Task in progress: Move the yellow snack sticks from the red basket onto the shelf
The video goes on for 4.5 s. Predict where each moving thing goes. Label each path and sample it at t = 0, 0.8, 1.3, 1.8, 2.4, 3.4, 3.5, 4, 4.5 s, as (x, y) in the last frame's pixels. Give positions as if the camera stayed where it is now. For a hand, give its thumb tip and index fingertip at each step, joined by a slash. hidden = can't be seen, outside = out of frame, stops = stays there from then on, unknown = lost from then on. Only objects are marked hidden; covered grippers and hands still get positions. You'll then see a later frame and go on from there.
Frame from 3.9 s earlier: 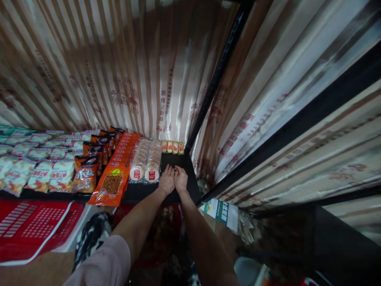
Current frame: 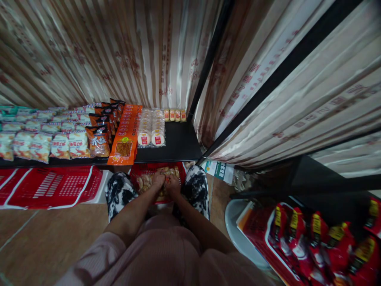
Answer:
yellow snack stick packet with red label: hidden (173, 177) (173, 167) (179, 158) (180, 152) (181, 142) (181, 142) (185, 137) (188, 132)
left hand: (165, 175)/(165, 172) (169, 171)/(170, 168) (171, 163)/(173, 161) (175, 160)/(176, 157) (175, 157)/(177, 154) (176, 148)/(178, 146) (176, 147)/(178, 145) (176, 141)/(180, 137) (181, 134)/(183, 129)
right hand: (167, 181)/(166, 178) (170, 180)/(171, 176) (173, 175)/(175, 170) (179, 164)/(180, 162) (180, 157)/(182, 154) (181, 148)/(183, 143) (180, 147)/(183, 143) (184, 141)/(188, 137) (188, 136)/(191, 132)

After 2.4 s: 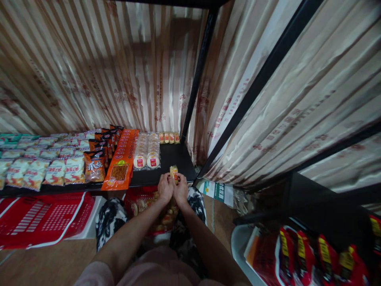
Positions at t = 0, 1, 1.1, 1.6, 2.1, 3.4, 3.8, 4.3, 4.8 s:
yellow snack stick packet with red label: (174, 173) (175, 163) (174, 163) (179, 158) (181, 153) (182, 137) stops
left hand: (169, 178)/(171, 175) (170, 169)/(172, 167) (170, 168)/(172, 166) (170, 163)/(173, 159) (174, 155)/(176, 150) (178, 147)/(179, 141) stops
right hand: (174, 179)/(175, 176) (174, 170)/(177, 164) (174, 168)/(177, 164) (178, 162)/(181, 158) (181, 157)/(184, 153) (182, 142)/(186, 138) (182, 140)/(184, 138) (182, 140)/(182, 138) (181, 143)/(182, 137)

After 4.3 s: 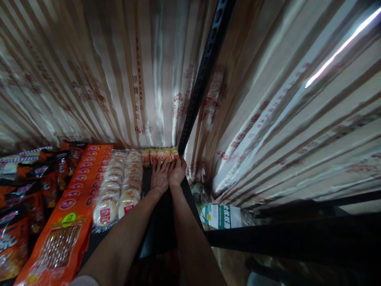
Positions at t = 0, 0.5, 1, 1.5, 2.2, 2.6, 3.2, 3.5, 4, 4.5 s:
left hand: (171, 173)/(172, 163) (171, 173)/(171, 164) (170, 173)/(170, 164) (170, 173)/(170, 163) (158, 171)/(154, 164) (158, 171)/(156, 166) (159, 171)/(157, 165) (162, 170)/(160, 163) (167, 171)/(167, 159) (168, 170)/(167, 159)
right hand: (175, 162)/(175, 157) (174, 166)/(176, 156) stops

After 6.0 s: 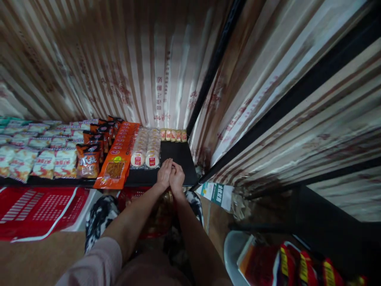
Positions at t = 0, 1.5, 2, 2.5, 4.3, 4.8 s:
left hand: (172, 169)/(172, 161) (150, 224)/(149, 221) (146, 221)/(148, 220) (147, 223)/(150, 222) (148, 206)/(151, 206) (150, 203)/(153, 202)
right hand: (175, 170)/(171, 163) (152, 223)/(148, 223) (152, 222)/(148, 224) (146, 217)/(146, 214) (156, 214)/(153, 211) (157, 211)/(155, 209)

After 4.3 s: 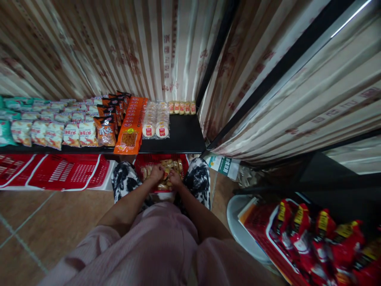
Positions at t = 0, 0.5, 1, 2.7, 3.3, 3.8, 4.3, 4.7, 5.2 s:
yellow snack stick packet with red label: (166, 172) (168, 170) (169, 167) (171, 161) (175, 160) (175, 157) (176, 149) (178, 142) (180, 137)
left hand: (162, 170)/(164, 170) (163, 167)/(166, 167) (163, 165)/(165, 163) (170, 169)/(168, 159) (174, 165)/(173, 162) (177, 160)/(175, 159) (177, 152)/(175, 152) (179, 145)/(176, 145) (177, 143)/(178, 141)

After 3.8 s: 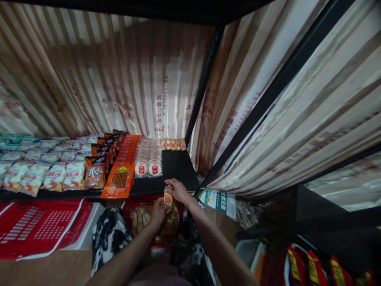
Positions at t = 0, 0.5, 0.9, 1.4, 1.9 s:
yellow snack stick packet with red label: (168, 199) (168, 188) (170, 180) (172, 175) (172, 169)
left hand: (170, 203)/(168, 201) (170, 192)/(168, 192) (171, 184)/(168, 184) (169, 181)/(170, 178) (171, 176)/(172, 173)
right hand: (166, 191)/(163, 183) (170, 186)/(170, 179) (172, 183)/(171, 179) (174, 178)/(173, 174) (174, 172)/(174, 168)

